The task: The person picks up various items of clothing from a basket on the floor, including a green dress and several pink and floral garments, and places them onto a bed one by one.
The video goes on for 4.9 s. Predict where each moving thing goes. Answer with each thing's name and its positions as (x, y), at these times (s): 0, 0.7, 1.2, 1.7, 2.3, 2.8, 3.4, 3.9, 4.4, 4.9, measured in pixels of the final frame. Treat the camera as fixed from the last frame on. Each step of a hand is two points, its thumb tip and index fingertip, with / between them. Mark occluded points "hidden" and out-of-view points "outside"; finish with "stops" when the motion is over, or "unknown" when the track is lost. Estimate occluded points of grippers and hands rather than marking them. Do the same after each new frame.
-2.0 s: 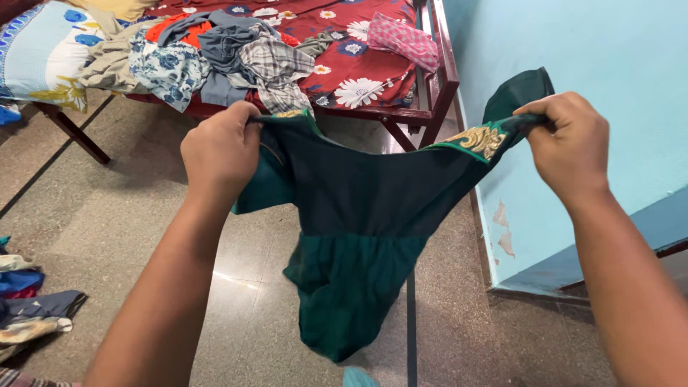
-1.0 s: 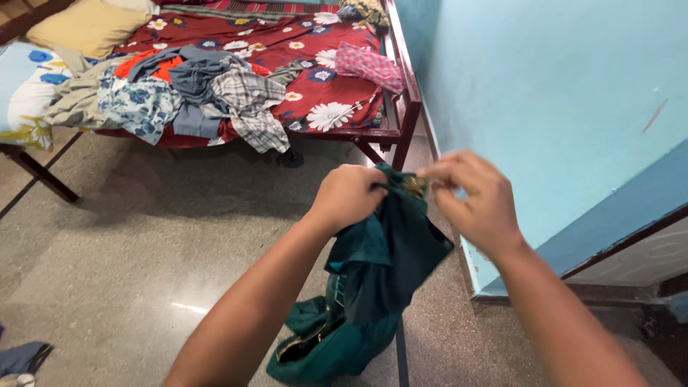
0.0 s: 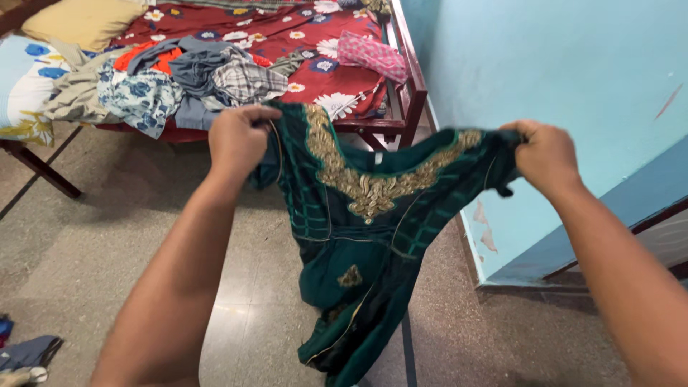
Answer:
dark green dress with gold embroidery: (365, 236) (368, 210) (360, 226) (365, 237) (375, 244) (434, 241) (426, 249) (383, 285) (378, 331) (360, 304)
left hand: (268, 125)/(278, 112) (249, 77)/(255, 63) (253, 111)/(255, 100) (335, 229)/(333, 219) (359, 283)/(359, 280) (268, 279)/(274, 284) (231, 290)/(236, 295) (290, 255)/(298, 263) (338, 290)/(348, 289) (370, 323)/(369, 318)
right hand: (515, 146)/(497, 133) (562, 109)/(551, 107) (506, 134)/(502, 127) (430, 127)/(422, 130) (466, 106)/(456, 102) (584, 124)/(586, 122) (580, 132)/(576, 125) (453, 191)/(446, 187) (404, 287)/(398, 290) (377, 327)/(373, 321)

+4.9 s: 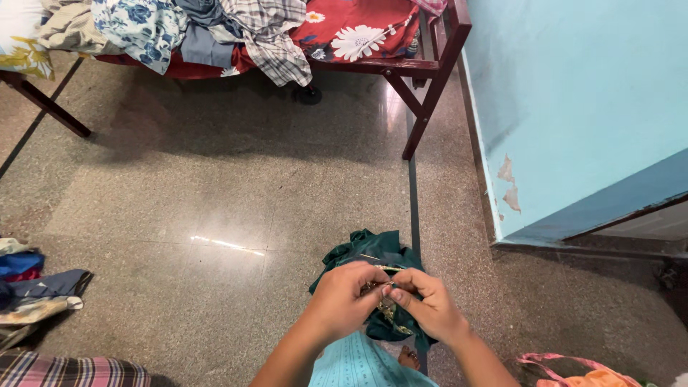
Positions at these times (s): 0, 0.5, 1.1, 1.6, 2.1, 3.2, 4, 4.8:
dark green dress with gold embroidery: (374, 269) (381, 288) (385, 280) (387, 291) (383, 287) (370, 281) (376, 274) (404, 239)
left hand: (384, 290)/(384, 285) (377, 267)/(380, 260) (367, 251)/(366, 248) (366, 261)/(367, 262) (372, 272)/(375, 272) (378, 300)/(376, 291) (379, 289)/(376, 288) (419, 253)/(417, 255)
right hand: (391, 292)/(386, 284) (396, 282)/(395, 298) (383, 300)/(391, 312) (415, 273)/(406, 284) (402, 292)/(389, 283) (392, 297)/(387, 299) (392, 293)/(385, 294) (432, 255)/(433, 248)

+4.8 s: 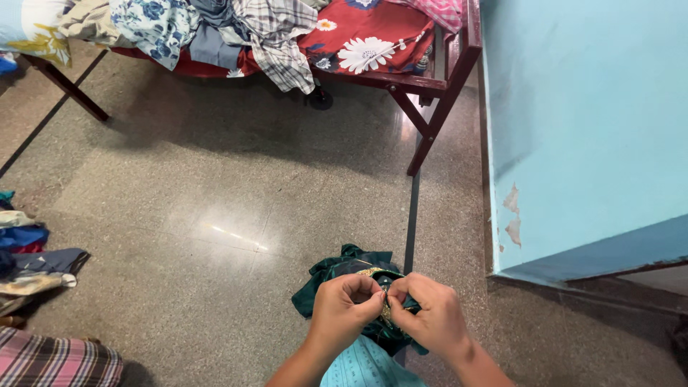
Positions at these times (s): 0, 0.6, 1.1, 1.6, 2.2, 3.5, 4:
dark green dress with gold embroidery: (368, 277) (383, 272) (386, 268) (384, 265) (382, 267) (394, 291) (393, 290)
left hand: (382, 294)/(381, 295) (398, 282)/(396, 286) (398, 280)/(397, 282) (396, 278)/(394, 282) (397, 277)/(394, 282) (396, 267)/(396, 269) (398, 266)/(395, 268)
right hand: (392, 300)/(394, 293) (404, 281)/(410, 279) (408, 280)/(415, 279) (406, 277)/(412, 275) (405, 278)/(409, 272) (407, 270)/(408, 266) (403, 264)/(406, 258)

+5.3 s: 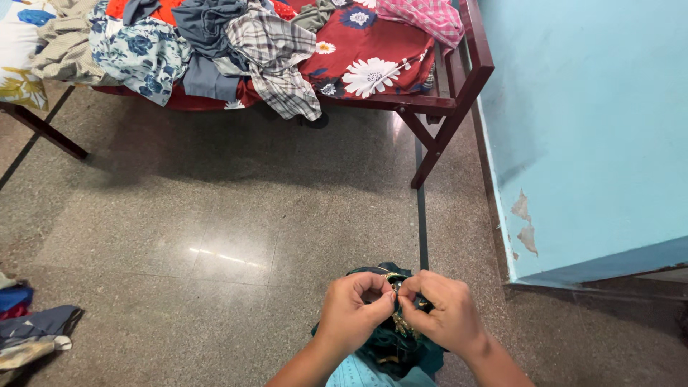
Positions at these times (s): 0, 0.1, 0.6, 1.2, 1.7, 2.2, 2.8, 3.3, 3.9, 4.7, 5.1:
dark green dress with gold embroidery: (389, 327) (386, 328) (372, 337) (382, 327) (379, 329) (378, 322) (383, 322) (372, 325) (388, 314) (440, 292) (439, 284)
left hand: (392, 295)/(393, 295) (390, 295)/(389, 297) (372, 298)/(367, 298) (377, 291)/(376, 294) (381, 292)/(379, 294) (382, 281)/(383, 286) (376, 279)/(378, 277) (374, 264)/(372, 255) (355, 227)/(356, 227) (349, 229)/(356, 235) (412, 270)/(414, 218)
right hand: (401, 300)/(408, 293) (398, 299)/(404, 293) (378, 295)/(385, 297) (401, 293)/(400, 285) (390, 294)/(394, 287) (398, 283)/(397, 282) (399, 286)/(398, 276) (379, 299)/(382, 296) (428, 332)/(430, 332) (539, 227)/(538, 227) (515, 211)/(502, 209)

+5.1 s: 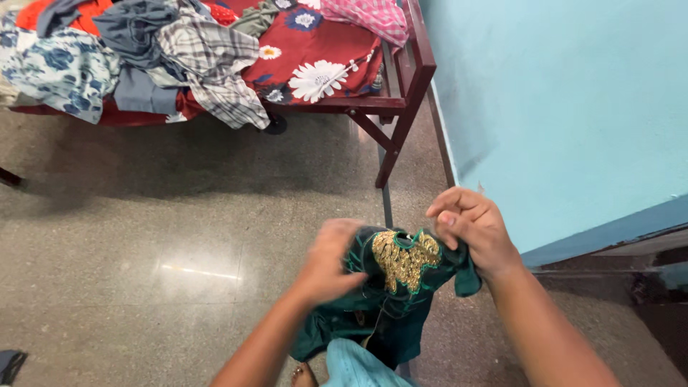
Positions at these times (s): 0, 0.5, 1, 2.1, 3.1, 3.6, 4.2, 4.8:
dark green dress with gold embroidery: (382, 292) (386, 287) (368, 241) (343, 213) (326, 244) (322, 217) (322, 145) (340, 146)
left hand: (360, 277)/(359, 225) (337, 253)/(324, 227) (298, 111)/(308, 80) (258, 141)/(237, 125) (340, 62)/(326, 75) (314, 254)/(268, 153) (305, 194)/(233, 207) (254, 138)/(239, 127)
right hand: (444, 215)/(434, 213) (564, 187)/(556, 205) (528, 144)/(524, 146) (553, 93)/(537, 87) (325, 135)/(336, 63) (327, 81)/(315, 56) (546, 64)/(578, 14) (537, 183)/(564, 183)

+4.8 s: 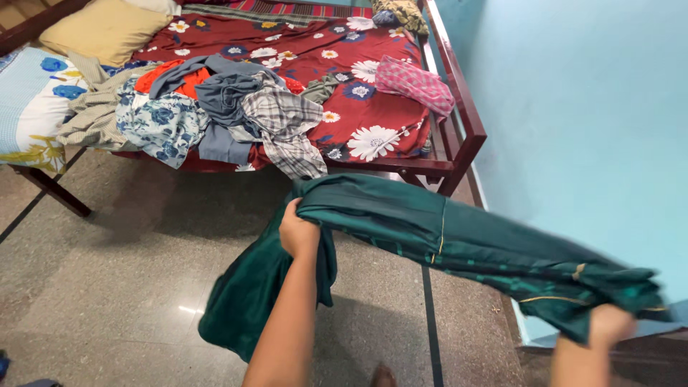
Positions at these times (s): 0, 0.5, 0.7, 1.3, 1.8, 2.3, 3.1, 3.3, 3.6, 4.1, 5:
dark green dress with gold embroidery: (392, 220) (380, 233) (407, 211) (451, 134) (457, 79) (450, 45) (415, 90) stops
left hand: (312, 209)/(299, 197) (369, 192)/(365, 175) (401, 191)/(402, 170) (434, 139)/(435, 113) (421, 132)/(388, 99) (421, 91)/(414, 72) (390, 103)/(382, 86) (392, 101)/(385, 87) (385, 102)/(376, 94) (381, 119)/(379, 113) (451, 183)/(454, 175)
right hand: (599, 274)/(629, 276) (450, 269)/(468, 263) (416, 252)/(445, 205) (462, 143)/(474, 130) (493, 64)/(507, 54) (484, 21)/(490, 15) (416, 124)/(419, 104) (415, 122)/(419, 108) (428, 116)/(426, 118) (454, 143)/(450, 142) (485, 206)/(484, 205)

